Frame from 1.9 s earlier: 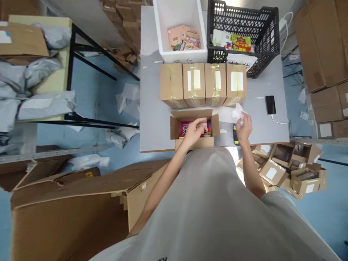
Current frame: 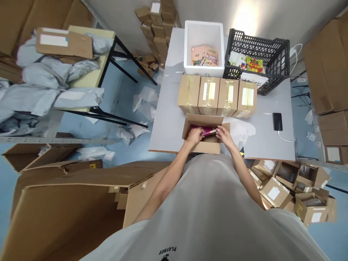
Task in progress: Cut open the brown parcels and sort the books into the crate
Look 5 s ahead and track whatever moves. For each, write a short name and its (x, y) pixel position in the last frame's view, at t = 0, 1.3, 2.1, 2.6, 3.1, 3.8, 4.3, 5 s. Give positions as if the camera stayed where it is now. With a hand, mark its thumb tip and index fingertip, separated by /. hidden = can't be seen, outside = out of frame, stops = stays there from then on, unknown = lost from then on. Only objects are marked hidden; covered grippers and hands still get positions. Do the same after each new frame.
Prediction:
purple book: (206, 132) (211, 120) (212, 114) (210, 119) (215, 112) (215, 119) (219, 112) (212, 121)
left hand: (203, 136)/(205, 133) (194, 128)/(195, 129) (217, 138)/(215, 128) (198, 126)/(201, 122) (206, 130)/(208, 122) (204, 123)/(206, 122) (222, 139)/(223, 127) (202, 128)/(202, 121)
right hand: (217, 129)/(216, 125) (223, 125)/(220, 117) (219, 116)/(216, 120) (221, 119)/(216, 118) (202, 131)/(205, 117) (226, 119)/(224, 109) (212, 127)/(215, 121) (223, 124)/(221, 119)

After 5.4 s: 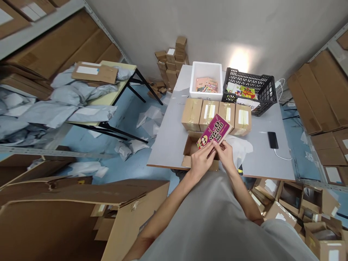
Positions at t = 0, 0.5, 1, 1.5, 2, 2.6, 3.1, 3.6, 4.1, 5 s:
purple book: (215, 133) (208, 140) (225, 139) (211, 135) (198, 135) (194, 136) (203, 133) (212, 133) (214, 133) (208, 138)
left hand: (216, 150)/(217, 144) (198, 139)/(198, 139) (216, 152)/(223, 148) (201, 133)/(201, 134) unknown
right hand: (213, 142)/(211, 138) (221, 140)/(215, 137) (226, 134)/(219, 131) (219, 136)/(217, 135) (207, 148)/(202, 146) (206, 152)/(204, 150) (213, 144)/(214, 143) (222, 139)/(222, 140) (223, 139)/(223, 140) (223, 142)/(221, 136)

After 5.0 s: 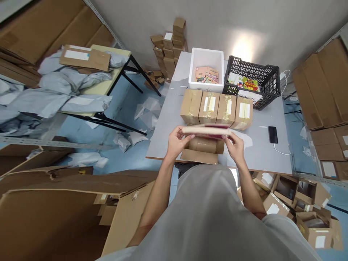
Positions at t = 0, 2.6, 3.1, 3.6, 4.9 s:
purple book: (207, 131) (206, 130) (213, 132) (210, 129) (218, 129)
right hand: (223, 136)/(221, 130) (205, 138)/(208, 137) (221, 130)/(221, 127) (225, 127)/(224, 123) (214, 133)/(211, 130)

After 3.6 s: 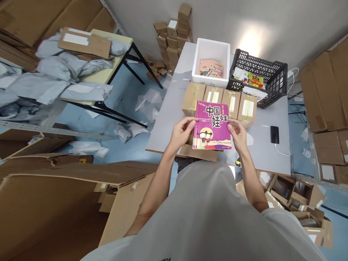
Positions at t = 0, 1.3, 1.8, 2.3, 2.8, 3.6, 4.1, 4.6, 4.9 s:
purple book: (212, 125) (219, 126) (205, 127) (208, 134) (212, 138) (251, 81) stops
white foam wrapping sheet: (231, 152) (231, 152) (231, 152) (231, 152) (231, 152) (231, 152) (233, 144) (245, 132) (244, 139)
left hand: (197, 123)/(196, 120) (226, 140)/(236, 136) (201, 120)/(201, 120) (215, 131)/(217, 129) (211, 129)/(210, 124) (223, 107)/(219, 103) (211, 130)/(208, 126) (230, 145)/(230, 121) (232, 143)/(244, 125)
right hand: (228, 125)/(227, 120) (216, 130)/(212, 127) (212, 128)/(211, 128) (213, 133)/(211, 133) (230, 132)/(228, 131) (254, 108)/(255, 112) (233, 140)/(241, 136) (248, 134)/(246, 139) (246, 138)/(243, 144)

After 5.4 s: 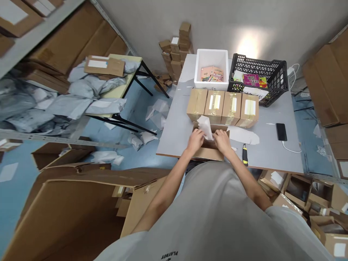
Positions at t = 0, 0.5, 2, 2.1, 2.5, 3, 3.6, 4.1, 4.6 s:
open brown cardboard box: (209, 142) (209, 142) (293, 237) (306, 249) outside hidden hidden hidden hidden
white foam wrapping sheet: (206, 129) (210, 137) (294, 234) (307, 246) outside hidden hidden hidden hidden
left hand: (202, 138)/(207, 138) (184, 132)/(185, 131) (279, 224)/(277, 222) (294, 235)/(290, 234) outside (266, 248)/(259, 235) (198, 184)/(200, 178) (200, 116)/(191, 109) (200, 109)/(183, 104)
right hand: (216, 138)/(212, 138) (233, 138)/(230, 139) outside/(313, 258) outside outside (296, 250)/(287, 239) (226, 192)/(224, 185) (211, 134)/(210, 132) (212, 120)/(214, 114)

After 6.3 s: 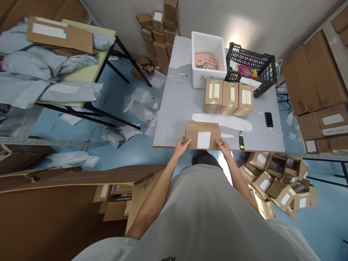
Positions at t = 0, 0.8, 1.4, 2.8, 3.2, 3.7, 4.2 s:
left hand: (192, 140)/(188, 137) (193, 147)/(188, 142) (186, 136)/(186, 135) (189, 138)/(189, 138) (186, 141)/(187, 141) (188, 138)/(187, 134) (185, 137)/(187, 135)
right hand: (215, 140)/(215, 138) (212, 148)/(215, 143) (218, 136)/(218, 137) (216, 138)/(216, 137) (219, 141)/(217, 142) (219, 138)/(218, 138) (221, 137)/(219, 139)

